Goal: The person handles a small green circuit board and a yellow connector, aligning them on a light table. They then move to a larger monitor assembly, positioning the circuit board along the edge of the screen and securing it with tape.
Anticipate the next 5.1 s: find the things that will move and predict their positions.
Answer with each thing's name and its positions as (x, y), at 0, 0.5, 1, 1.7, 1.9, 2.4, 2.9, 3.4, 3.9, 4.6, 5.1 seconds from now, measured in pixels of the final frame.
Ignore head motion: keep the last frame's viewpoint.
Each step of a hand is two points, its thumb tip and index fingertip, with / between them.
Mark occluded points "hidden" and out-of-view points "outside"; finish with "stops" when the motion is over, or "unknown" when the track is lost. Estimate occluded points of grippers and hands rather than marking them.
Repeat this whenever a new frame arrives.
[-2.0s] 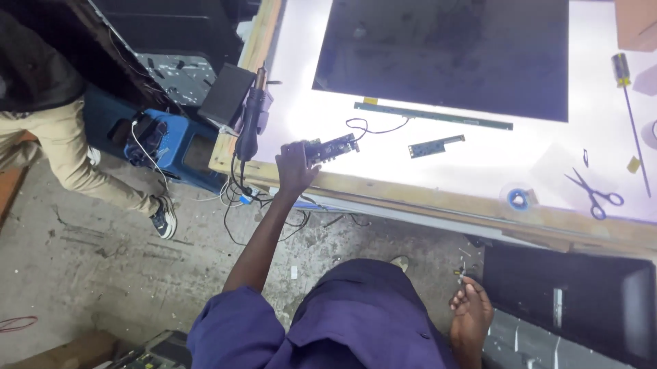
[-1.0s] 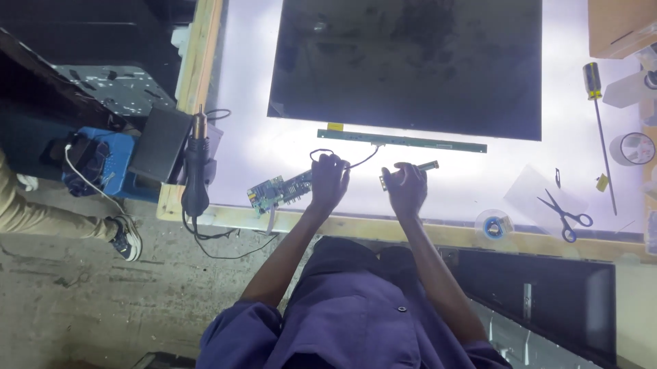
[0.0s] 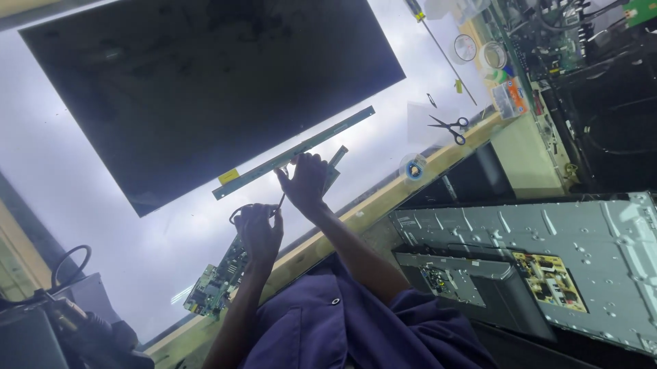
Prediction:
green controller board with components: (219, 279) (219, 279) (219, 279) (219, 279) (219, 279) (219, 279) (219, 279) (219, 279) (205, 289) (180, 300) (168, 305)
black cable with connector: (281, 200) (281, 201) (282, 201) (272, 208) (274, 206) (271, 208) (279, 204) (278, 209) (243, 222) (127, 270) (145, 267)
left hand: (276, 212)/(274, 211) (274, 213)/(273, 210) (273, 213)/(272, 211) (266, 168)/(267, 172) (268, 165)/(267, 173) (267, 167)/(266, 173) (265, 171)/(266, 172) (264, 174)/(264, 170) (238, 257)/(226, 245) (200, 316)/(158, 324) (204, 308)/(174, 305)
right hand: (278, 170)/(293, 164) (276, 169)/(290, 163) (276, 170)/(289, 166) (277, 168)/(291, 164) (277, 168)/(292, 164) (278, 170)/(293, 164) (278, 170)/(290, 165) (274, 178)/(291, 174) (258, 210)/(253, 188) (192, 277)/(162, 258) (250, 239)/(229, 226)

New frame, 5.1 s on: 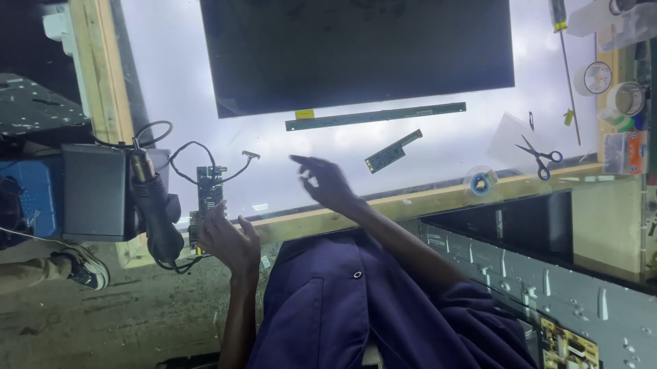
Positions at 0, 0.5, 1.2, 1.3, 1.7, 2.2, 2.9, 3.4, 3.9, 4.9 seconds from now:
small green notched circuit board: (391, 153) (390, 160) (409, 185) (419, 198) (468, 220) (577, 144) (555, 131) (537, 120) (564, 130) (564, 127)
clear tape reel with blue hub: (479, 183) (479, 183) (479, 183) (479, 183) (479, 183) (479, 183) (479, 183) (479, 183) (479, 183) (498, 191)
left hand: (240, 219)/(219, 203) (301, 192)/(295, 173) (414, 182)/(407, 188) (422, 190)/(413, 196) (490, 203)/(474, 203) (484, 201)/(478, 196) (464, 208)/(461, 202) (453, 217)/(450, 207) (450, 213)/(448, 206) (510, 152)/(495, 141)
right hand: (304, 176)/(292, 155) (397, 167)/(400, 154) (462, 195)/(464, 166) (492, 201)/(487, 176) (527, 223)/(516, 228) (607, 176)/(598, 177) (627, 157)/(627, 164) (578, 153)/(569, 155) (594, 159)/(586, 158) (516, 205)/(556, 169)

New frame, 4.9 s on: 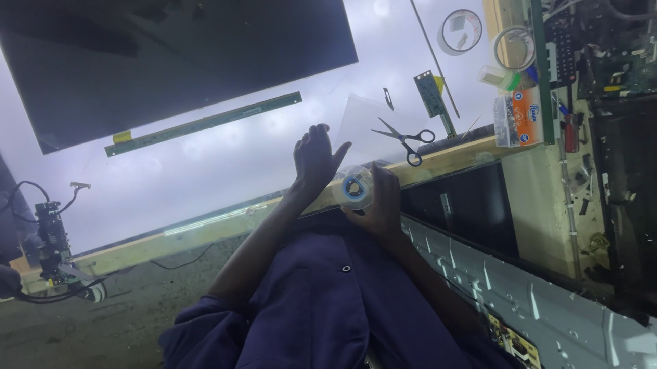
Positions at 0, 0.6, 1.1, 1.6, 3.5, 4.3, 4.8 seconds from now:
clear tape reel with blue hub: (355, 189) (395, 164) (280, 206) outside hidden outside hidden
clear plastic bag: (357, 125) (327, 119) (194, 222) outside hidden hidden hidden
left hand: (345, 145)/(327, 134) (296, 136)/(291, 126) (159, 257)/(134, 252) outside unknown
right hand: (342, 208)/(376, 162) (386, 190)/(418, 140) (279, 259)/(256, 185) outside outside outside outside

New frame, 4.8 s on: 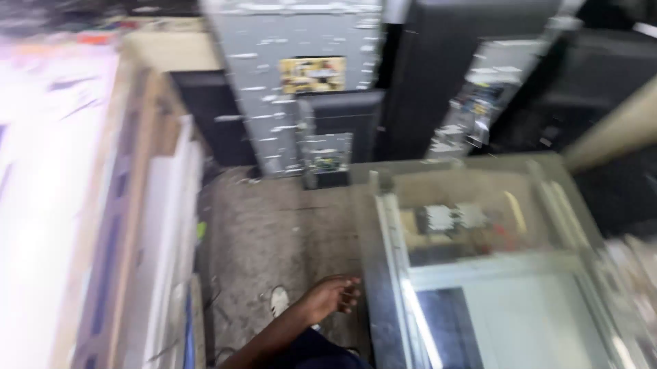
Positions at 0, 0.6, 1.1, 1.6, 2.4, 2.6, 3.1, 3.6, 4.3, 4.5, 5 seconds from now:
small white cotton wad: hidden hidden hidden (69, 178) (5, 96) outside outside outside outside outside outside
left hand: (349, 284)/(358, 282) (142, 232)/(150, 228) (82, 211)/(65, 213) (80, 181)/(71, 185) (35, 155)/(30, 162) (37, 166)/(33, 172) (26, 174)/(24, 176) (25, 174)/(25, 175) (31, 176)/(27, 177) (28, 176)/(23, 176) (21, 172)/(13, 169)
right hand: (558, 298)/(564, 283) (255, 210)/(257, 205) (141, 149)/(136, 151) (63, 166)/(58, 170) (6, 94)/outside outside outside outside outside outside outside

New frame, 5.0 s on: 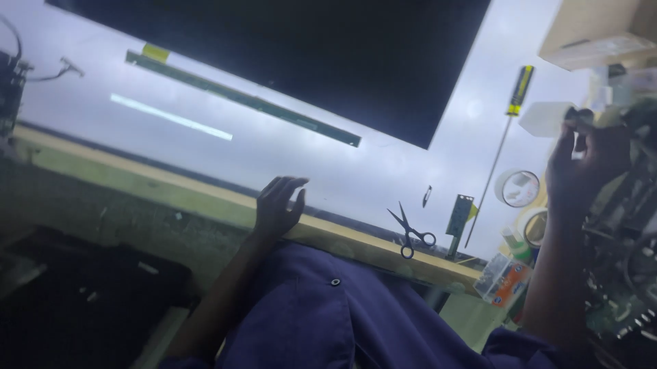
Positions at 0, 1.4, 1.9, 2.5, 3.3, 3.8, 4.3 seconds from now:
small white cotton wad: (572, 121) (341, 139) (336, 136) (586, 124) (356, 141) (340, 136) (346, 136)
left hand: (303, 188)/(310, 182) (324, 171)/(328, 141) stops
right hand: (573, 119)/(570, 123) (329, 125)/(328, 131) (328, 123)/(328, 130) (594, 116)/(594, 116) (349, 132)/(348, 134) (331, 126)/(331, 127) (334, 128)/(336, 131)

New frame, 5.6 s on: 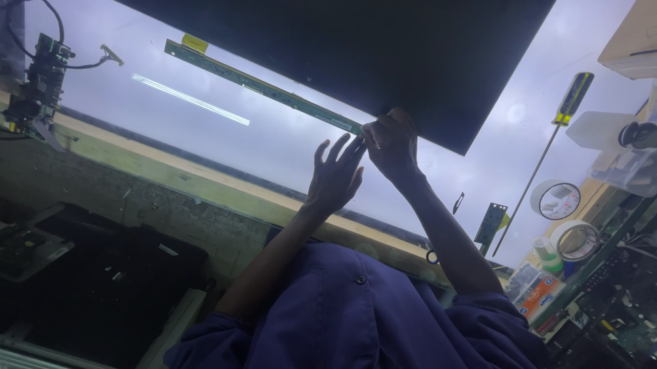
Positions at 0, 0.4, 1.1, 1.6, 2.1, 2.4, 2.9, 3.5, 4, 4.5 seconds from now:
small green notched circuit board: (490, 227) (490, 227) (490, 227) (487, 228) (419, 238) (419, 199) (419, 144) (413, 142) (413, 146) (412, 148)
small white cotton wad: (364, 128) (367, 129) (529, 228) (529, 228) (529, 228) hidden hidden hidden hidden hidden
left hand: (360, 168)/(367, 144) (361, 168)/(369, 145) (366, 168)/(373, 146) (371, 181)/(378, 158) (409, 211)/(411, 204) (393, 175)/(392, 165) (391, 181)/(382, 150) (374, 175)/(381, 153) (388, 176)/(381, 151) (392, 184)/(384, 154)
right hand: (369, 128)/(368, 133) (371, 132)/(372, 136) (531, 247)/(534, 246) (486, 256)/(494, 254) (427, 266)/(399, 216) (419, 196)/(411, 173) (412, 155)/(400, 140) (401, 149)/(388, 136) (400, 145)/(393, 134) (391, 138)/(421, 140)

